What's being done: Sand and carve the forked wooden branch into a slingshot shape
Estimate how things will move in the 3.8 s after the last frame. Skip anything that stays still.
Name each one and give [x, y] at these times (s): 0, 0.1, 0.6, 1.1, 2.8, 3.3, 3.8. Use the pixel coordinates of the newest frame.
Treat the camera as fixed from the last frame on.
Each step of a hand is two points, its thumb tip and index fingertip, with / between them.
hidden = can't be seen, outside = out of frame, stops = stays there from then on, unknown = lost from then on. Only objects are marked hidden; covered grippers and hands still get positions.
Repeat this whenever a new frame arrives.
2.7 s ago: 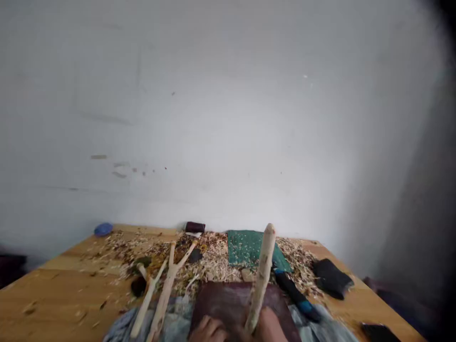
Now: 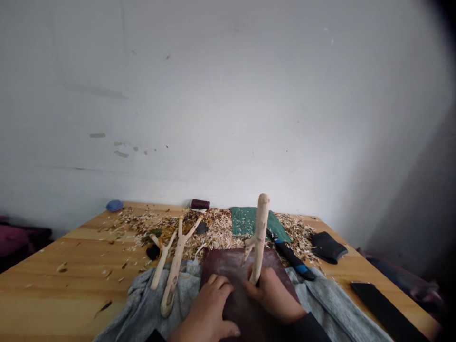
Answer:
large peeled forked wooden branch: [259, 237] [269, 242] hidden hidden [273, 266] [266, 279] [269, 235]
left hand: [236, 331]/[235, 298] [237, 330]/[235, 297] [232, 326]/[235, 290] [231, 329]/[234, 285] [234, 322]/[231, 282] [236, 325]/[231, 282] [237, 325]/[231, 281]
right hand: [246, 283]/[249, 290] [254, 273]/[256, 280] unknown

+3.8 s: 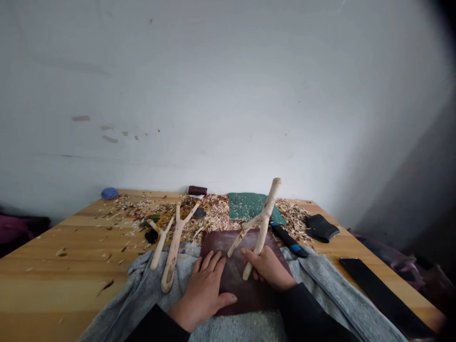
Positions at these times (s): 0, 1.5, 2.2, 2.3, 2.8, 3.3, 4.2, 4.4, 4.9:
large peeled forked wooden branch: [264, 218] [263, 216] [271, 215] [276, 214] [271, 216] [263, 222] [275, 216] [259, 222] [259, 221]
left hand: [233, 297]/[227, 260] [231, 295]/[216, 256] stops
right hand: [241, 249]/[248, 265] [247, 252]/[254, 262] [252, 247]/[258, 257] [255, 245]/[261, 255] [251, 248]/[256, 257] [241, 259]/[246, 265] [251, 248]/[258, 256] [235, 262]/[241, 269] [238, 261]/[244, 268]

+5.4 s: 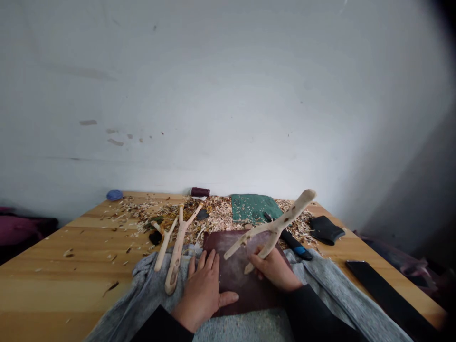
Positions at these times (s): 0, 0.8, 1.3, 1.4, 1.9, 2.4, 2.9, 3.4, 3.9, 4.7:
large peeled forked wooden branch: [277, 226] [272, 238] [268, 229] [266, 230] [265, 224] [271, 221] [279, 218] [282, 217] [281, 215] [279, 219]
right hand: [248, 255]/[255, 262] [238, 262]/[247, 269] [240, 264]/[247, 271] [237, 267]/[244, 273] [242, 264]/[248, 270] [249, 257]/[255, 267] [255, 250]/[260, 262] [261, 247]/[266, 257] [260, 248]/[265, 258] [255, 250]/[261, 260]

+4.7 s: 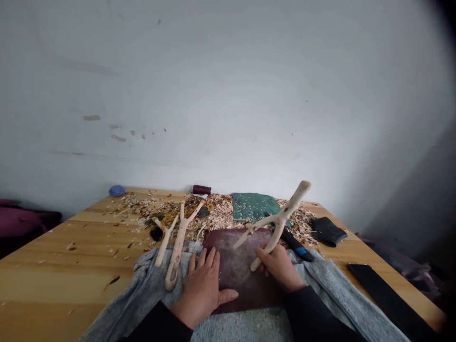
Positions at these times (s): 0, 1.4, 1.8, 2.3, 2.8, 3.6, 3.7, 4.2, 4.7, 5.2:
large peeled forked wooden branch: [281, 219] [265, 226] [280, 221] [288, 218] [282, 217] [280, 220] [269, 223] [282, 221] [280, 222] [268, 235]
right hand: [255, 250]/[261, 260] [237, 262]/[245, 270] [251, 249]/[260, 259] [257, 244]/[265, 255] [256, 244]/[264, 257] [254, 248]/[261, 260] [244, 257]/[251, 267] [256, 247]/[264, 257] [256, 247]/[262, 258] [236, 266]/[242, 271]

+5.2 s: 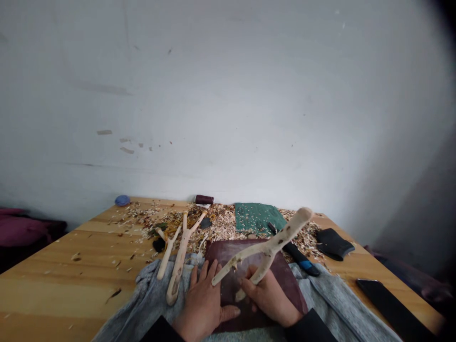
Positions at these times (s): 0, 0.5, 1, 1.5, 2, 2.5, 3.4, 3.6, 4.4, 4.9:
large peeled forked wooden branch: [272, 247] [282, 237] [287, 229] [270, 236] [268, 233] [279, 232] [269, 235] [272, 235] [286, 229] [275, 234]
right hand: [239, 280]/[246, 285] [255, 264]/[263, 274] [262, 259]/[267, 270] [243, 274]/[250, 283] [244, 272]/[251, 283] [260, 260]/[267, 272] [244, 272]/[251, 283] [245, 270]/[252, 280] [261, 257]/[267, 271] [248, 267]/[255, 279]

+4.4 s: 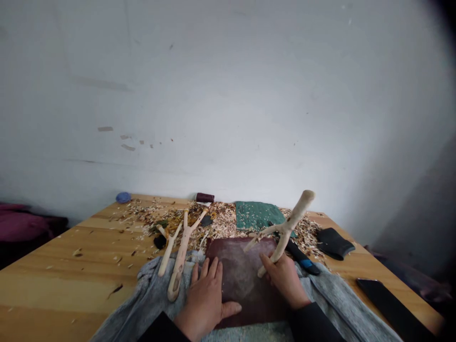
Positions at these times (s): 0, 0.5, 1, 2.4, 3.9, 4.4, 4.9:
large peeled forked wooden branch: [286, 228] [276, 232] [274, 243] [295, 245] [282, 251] [287, 252] [292, 251]
right hand: [261, 255]/[267, 269] [248, 265]/[255, 276] [241, 275]/[249, 281] [256, 258]/[260, 260] [243, 286]/[244, 284] [250, 269]/[252, 270] [256, 259]/[259, 260]

